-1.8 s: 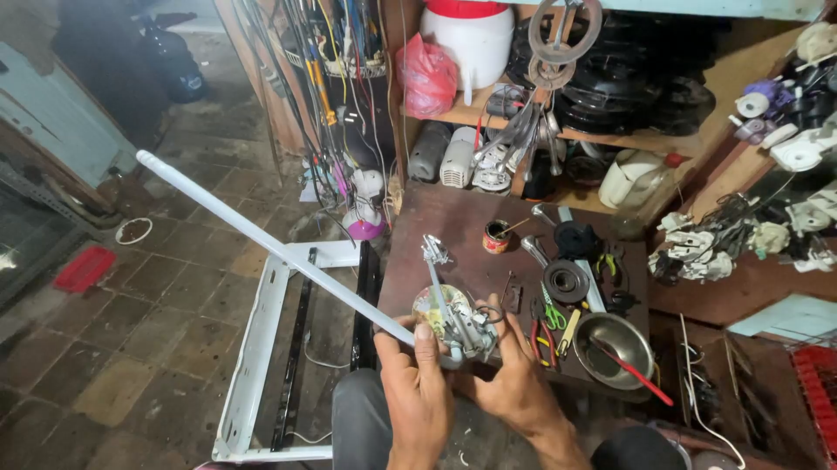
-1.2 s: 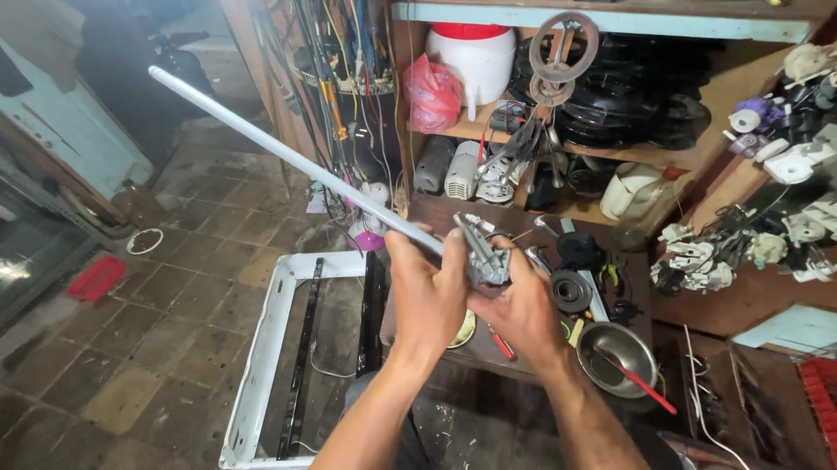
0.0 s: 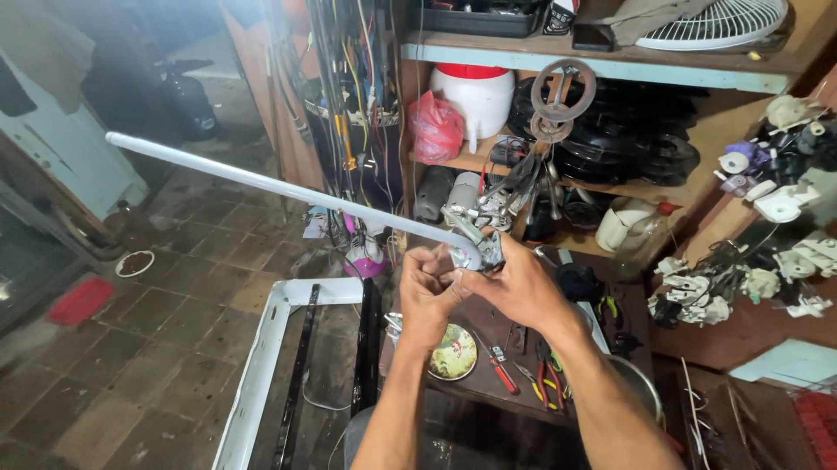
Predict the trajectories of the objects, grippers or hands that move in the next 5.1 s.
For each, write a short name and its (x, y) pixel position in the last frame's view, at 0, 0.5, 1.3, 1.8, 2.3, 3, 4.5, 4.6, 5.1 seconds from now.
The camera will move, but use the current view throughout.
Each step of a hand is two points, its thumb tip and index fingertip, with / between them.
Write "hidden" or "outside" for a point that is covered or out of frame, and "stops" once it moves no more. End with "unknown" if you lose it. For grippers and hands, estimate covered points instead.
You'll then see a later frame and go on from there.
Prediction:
white bent pipe with metal gas valves: (333, 202) (344, 180) (370, 158) (360, 166) (356, 175) (368, 185) (396, 153) (400, 152) (394, 162)
small round green-patterned dish: (452, 352) (452, 352) (452, 352) (452, 352) (470, 297) (478, 291) stops
left hand: (479, 279)/(434, 254) (475, 277)/(452, 262) (477, 262)/(454, 252) (466, 258)/(443, 256) (463, 262)/(440, 263) (465, 245)/(443, 251) (505, 236)/(478, 245) (505, 236)/(480, 245) (490, 234)/(467, 246)
right hand: (448, 274)/(470, 234) (463, 269)/(479, 240) (491, 279)/(522, 232) (451, 390)/(452, 382) (436, 357)/(455, 339) (500, 353)/(500, 356) (506, 218)/(515, 224) (508, 217)/(515, 223) (538, 239)/(541, 244)

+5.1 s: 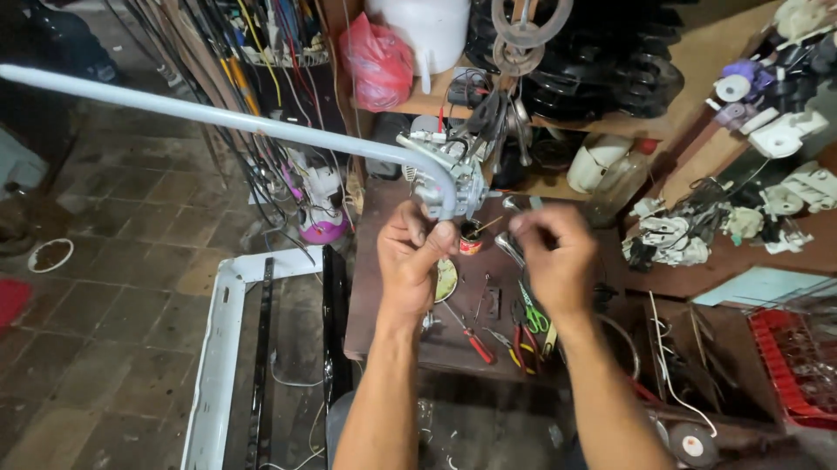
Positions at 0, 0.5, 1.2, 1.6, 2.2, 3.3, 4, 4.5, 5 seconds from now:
white bent pipe with metal gas valves: (301, 134) (285, 155) (295, 131) (285, 135) (287, 137) (281, 165) (281, 176) (277, 193) (275, 190)
left hand: (450, 225)/(420, 242) (433, 235)/(403, 253) (451, 229)/(421, 250) (457, 229)/(425, 251) (473, 227)/(435, 248) (482, 236)/(446, 256) (478, 233)/(440, 261) (477, 241)/(445, 264) (476, 241)/(442, 267)
right hand: (512, 218)/(516, 225) (487, 333)/(485, 329) (486, 241)/(489, 231) (472, 226)/(475, 216) (481, 220)/(488, 213) (497, 222)/(492, 221) (484, 223)/(480, 220) (493, 230)/(487, 224) (493, 230)/(485, 238)

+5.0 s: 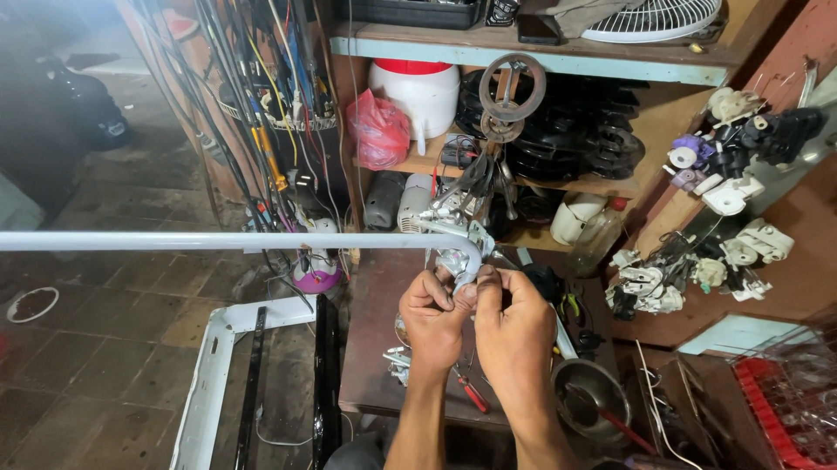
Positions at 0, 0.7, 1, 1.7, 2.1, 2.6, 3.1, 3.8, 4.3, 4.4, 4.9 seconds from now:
white bent pipe with metal gas valves: (301, 240) (301, 243) (305, 241) (304, 238) (296, 235) (309, 263) (317, 268) (325, 275) stops
red-handled screwdriver: (469, 389) (469, 389) (469, 389) (472, 382) (473, 381) (528, 313) (530, 306) (531, 305) (531, 306) (541, 311) (527, 302)
left hand: (474, 286)/(444, 309) (469, 288)/(441, 313) (471, 290)/(443, 314) (470, 286)/(441, 315) (455, 281)/(429, 308) (475, 282)/(453, 310) (486, 286)/(462, 315) (494, 290)/(471, 319) stops
right hand: (489, 276)/(481, 284) (486, 279)/(481, 275) (493, 287)/(480, 279) (459, 367)/(461, 356) (478, 389)/(473, 377) (536, 331)/(533, 315) (543, 322)/(540, 307) (543, 314)/(563, 328) (545, 309)/(559, 322) (525, 328)/(557, 295) (542, 308)/(561, 333)

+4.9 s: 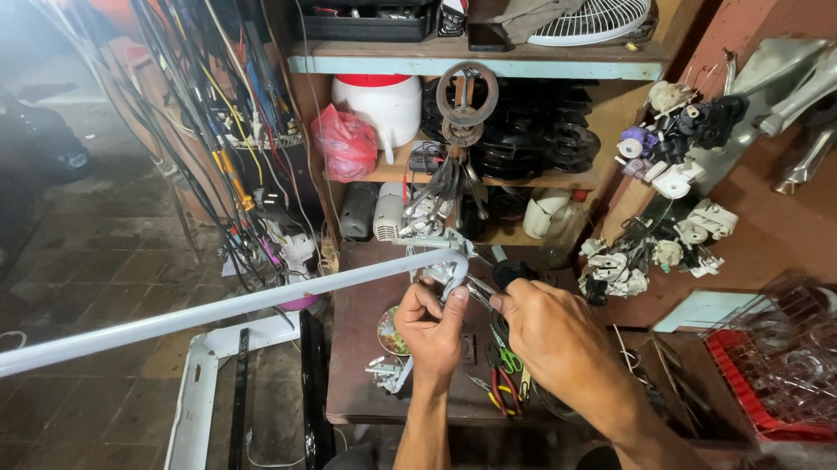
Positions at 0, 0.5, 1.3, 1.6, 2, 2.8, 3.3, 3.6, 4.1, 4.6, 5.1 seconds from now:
white bent pipe with metal gas valves: (288, 292) (286, 285) (279, 297) (276, 318) (276, 339) (267, 305) (270, 302) (271, 301) (258, 297) (264, 319) (266, 303)
red-handled screwdriver: (489, 298) (495, 304) (492, 299) (487, 298) (482, 295) (466, 293) (470, 291) (470, 291) (460, 293) (461, 295) (457, 304)
left hand: (458, 290)/(439, 319) (458, 293)/(440, 316) (442, 295)/(439, 318) (430, 287)/(429, 327) (428, 285)/(423, 328) (398, 293)/(414, 313) (406, 283)/(401, 322) (407, 283)/(398, 322) (399, 281)/(394, 323) (405, 288)/(399, 327) (400, 288)/(394, 328)
right hand: (501, 301)/(521, 323) (482, 317)/(508, 293) (480, 308)/(498, 302) (456, 303)/(471, 274) (448, 288)/(456, 278) (422, 292)/(435, 270) (425, 290)/(438, 270) (425, 290)/(439, 272) (416, 292)/(429, 270) stops

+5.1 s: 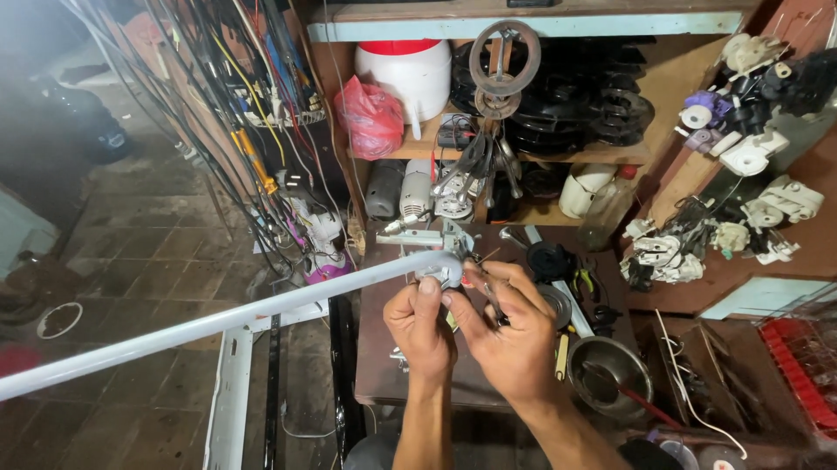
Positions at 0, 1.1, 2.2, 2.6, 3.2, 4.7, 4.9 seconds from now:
white bent pipe with metal gas valves: (285, 302) (298, 299) (270, 318) (276, 313) (307, 342) (316, 338) (321, 339)
red-handled screwdriver: (497, 305) (472, 348) (492, 299) (508, 288) (499, 294) (488, 293) (490, 293)
left hand: (431, 284)/(424, 327) (418, 280)/(428, 319) (436, 273)/(436, 315) (446, 270)/(451, 309) (454, 269)/(450, 312) (449, 275)/(459, 308) (454, 274)/(463, 312)
right hand: (452, 295)/(464, 272) (475, 354)/(474, 355) (471, 283)/(466, 282) (475, 279)/(476, 276) (476, 278)/(476, 275) (498, 306)/(490, 297) (501, 306)/(501, 304)

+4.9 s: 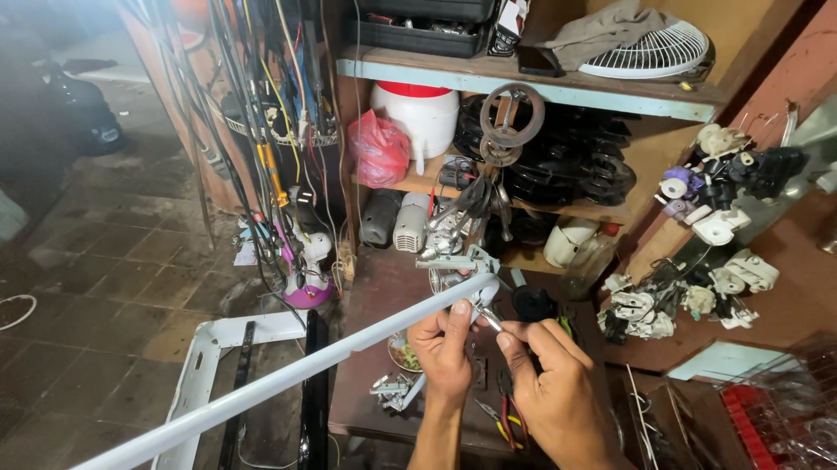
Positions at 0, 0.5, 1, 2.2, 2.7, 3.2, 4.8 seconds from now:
white bent pipe with metal gas valves: (330, 354) (335, 353) (354, 364) (363, 368) (353, 369) (366, 375) (396, 396)
red-handled screwdriver: (497, 325) (502, 327) (515, 332) (525, 344) (514, 339) (510, 334) (530, 362)
left hand: (464, 304)/(468, 341) (469, 305)/(474, 341) (481, 312)/(483, 347) (481, 316)/(490, 339) (481, 318)/(485, 352) (481, 322)/(493, 330) (510, 349)/(514, 347)
right hand: (507, 339)/(505, 337) (512, 340)/(511, 336) (545, 354)/(537, 363) (509, 358)/(529, 339) (520, 351)/(537, 367) (521, 349)/(533, 371) (532, 373)/(544, 398)

